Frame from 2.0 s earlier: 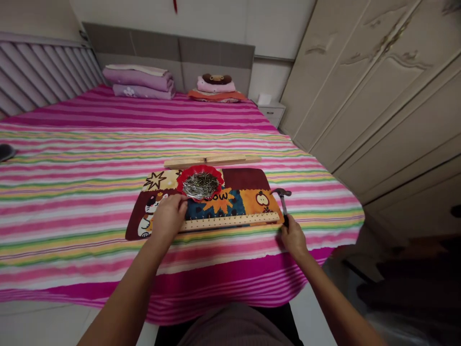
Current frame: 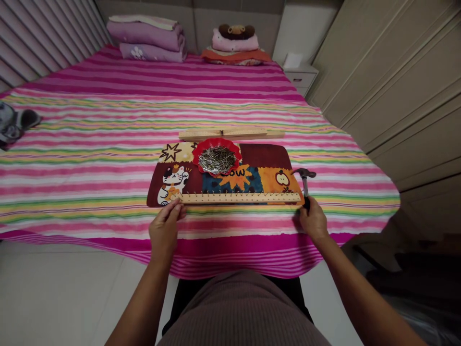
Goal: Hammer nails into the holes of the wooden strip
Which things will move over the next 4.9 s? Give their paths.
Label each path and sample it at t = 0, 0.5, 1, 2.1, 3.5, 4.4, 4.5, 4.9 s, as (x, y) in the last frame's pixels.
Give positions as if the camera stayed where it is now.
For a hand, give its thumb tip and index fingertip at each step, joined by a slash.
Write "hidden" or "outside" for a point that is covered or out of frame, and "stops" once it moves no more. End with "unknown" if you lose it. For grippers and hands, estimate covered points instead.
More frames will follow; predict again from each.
claw hammer with black grip: (306, 193) (306, 193) (306, 194) (221, 224) (302, 178) (307, 190) stops
small metal nail: (180, 201) (186, 197) (188, 199) (189, 198) hidden hidden hidden hidden
left hand: (180, 205)/(178, 199) (185, 201)/(187, 197) (186, 200)/(186, 200) (188, 200)/(189, 202) (184, 203)/(185, 202) (217, 169)/(218, 171) (217, 169)/(218, 170) (212, 153)/(213, 149)
right hand: (302, 206)/(303, 196) (302, 207)/(304, 195) (302, 207)/(304, 196) (229, 240)/(220, 221) (300, 191)/(303, 181) (305, 200)/(307, 193) stops

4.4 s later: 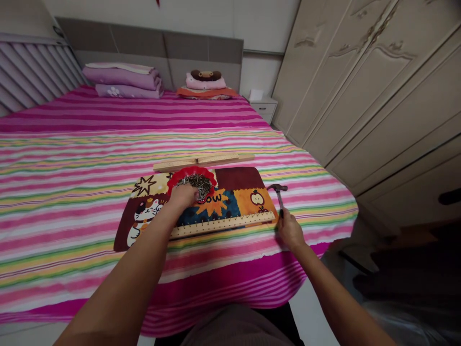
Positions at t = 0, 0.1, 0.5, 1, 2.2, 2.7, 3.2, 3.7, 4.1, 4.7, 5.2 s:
claw hammer with black grip: (282, 207) (282, 206) (281, 206) (282, 207) (282, 207) (282, 207) (282, 207) (282, 208) (277, 214) (195, 262) (191, 266)
small metal nail: hidden hidden (185, 181) (148, 235) (162, 236) (164, 235) (169, 236) (169, 233) stops
left hand: (194, 198)/(196, 199) (194, 198)/(195, 199) (184, 186)/(186, 182) (144, 246)/(141, 234) (166, 237)/(159, 236) (167, 235)/(159, 236) (169, 235)/(166, 236) (170, 235)/(171, 233) (171, 235)/(172, 235) (173, 237)/(177, 237) (173, 237)/(177, 240)
right hand: (282, 217)/(283, 209) (282, 218)/(282, 209) (282, 218)/(283, 209) (282, 218)/(283, 210) (281, 218)/(282, 210) (281, 218)/(282, 210) (282, 219)/(282, 210) (282, 219)/(282, 210) (277, 227)/(278, 214) (200, 280)/(195, 259) (198, 283)/(192, 262)

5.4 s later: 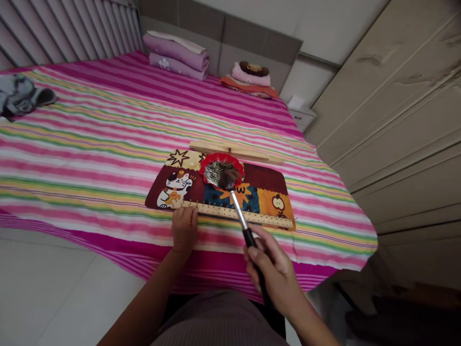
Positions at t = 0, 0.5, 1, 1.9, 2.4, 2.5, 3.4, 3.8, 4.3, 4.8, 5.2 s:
claw hammer with black grip: (245, 227) (304, 209) (300, 213) stops
small metal nail: hidden hidden hidden (217, 165) (223, 186) (214, 195) (199, 205) stops
left hand: (196, 209)/(197, 211) (195, 210)/(195, 208) (214, 177)/(213, 177) (214, 170)/(216, 170) (222, 188)/(218, 184) (215, 196)/(210, 191) (198, 208)/(198, 206) (201, 206)/(201, 204) (204, 209)/(206, 204) (202, 209)/(200, 205) (201, 208)/(199, 207)
right hand: (250, 246)/(245, 227) (302, 218)/(302, 210) (298, 222)/(299, 214) stops

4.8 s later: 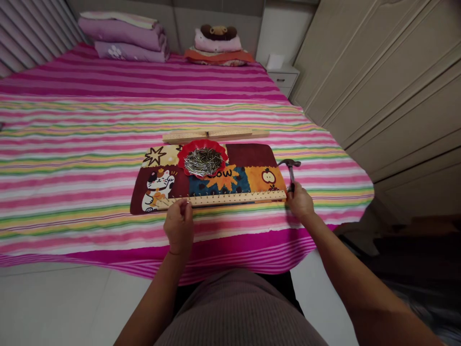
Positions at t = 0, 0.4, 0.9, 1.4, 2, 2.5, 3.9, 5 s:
claw hammer with black grip: (292, 182) (292, 181) (297, 183) (222, 227) (213, 225) (259, 192) (290, 182) (290, 181)
small metal nail: hidden hidden hidden hidden hidden hidden (198, 162) (188, 202)
left hand: (188, 204)/(186, 200) (187, 203)/(186, 203) (188, 204)/(188, 203) (188, 205)/(190, 204) (189, 205)/(192, 204) (188, 205)/(191, 204) (194, 163)/(199, 163) (188, 203)/(183, 204)
right hand: (290, 192)/(292, 183) (291, 192)/(292, 184) (294, 192)/(296, 183) (229, 243)/(220, 224) (220, 242)/(211, 221) (263, 209)/(261, 192) (290, 191)/(289, 184) (291, 191)/(291, 183)

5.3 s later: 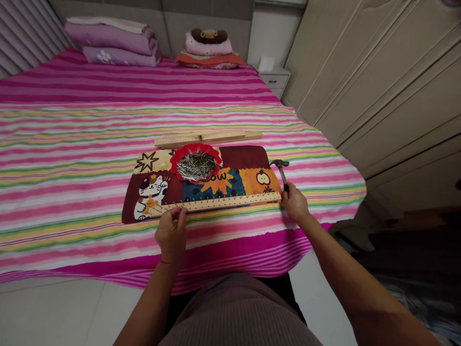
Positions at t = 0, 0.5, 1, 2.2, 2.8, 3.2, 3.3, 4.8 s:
claw hammer with black grip: (285, 182) (286, 182) (285, 182) (216, 232) (220, 233) (278, 189) (283, 184) (291, 186)
wooden strip with rows of holes: (217, 203) (217, 203) (217, 203) (217, 203) (217, 203) (217, 203) (217, 203) (207, 206)
left hand: (183, 209)/(180, 209) (186, 208)/(183, 208) (187, 207)/(185, 207) (191, 211)/(194, 208) (191, 210)/(194, 208) (190, 214)/(191, 206) (190, 216)/(190, 207) (144, 220)/(139, 214)
right hand: (286, 192)/(285, 184) (286, 192)/(286, 184) (286, 192)/(285, 184) (223, 245)/(214, 229) (226, 247)/(217, 230) (277, 204)/(278, 190) (283, 198)/(284, 185) (270, 202)/(267, 197)

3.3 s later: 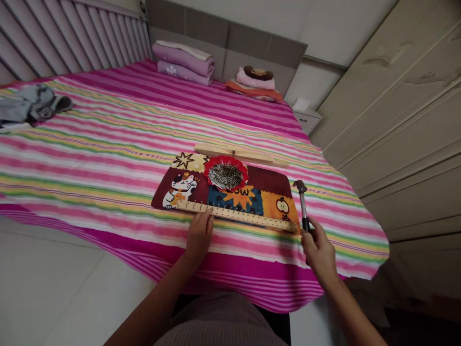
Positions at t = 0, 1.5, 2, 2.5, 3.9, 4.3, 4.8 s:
wooden strip with rows of holes: (237, 216) (223, 214) (216, 212) (212, 210) stops
left hand: (211, 218)/(213, 210) (170, 208)/(165, 202) (159, 207)/(155, 201) (167, 234)/(165, 228) (203, 254)/(206, 250) (221, 197)/(219, 194) (221, 181)/(220, 181)
right hand: (303, 229)/(305, 218) (286, 230)/(283, 224) (277, 227)/(276, 220) (283, 254)/(278, 248) (274, 256)/(269, 254) (275, 257)/(269, 256) (272, 260)/(265, 256)

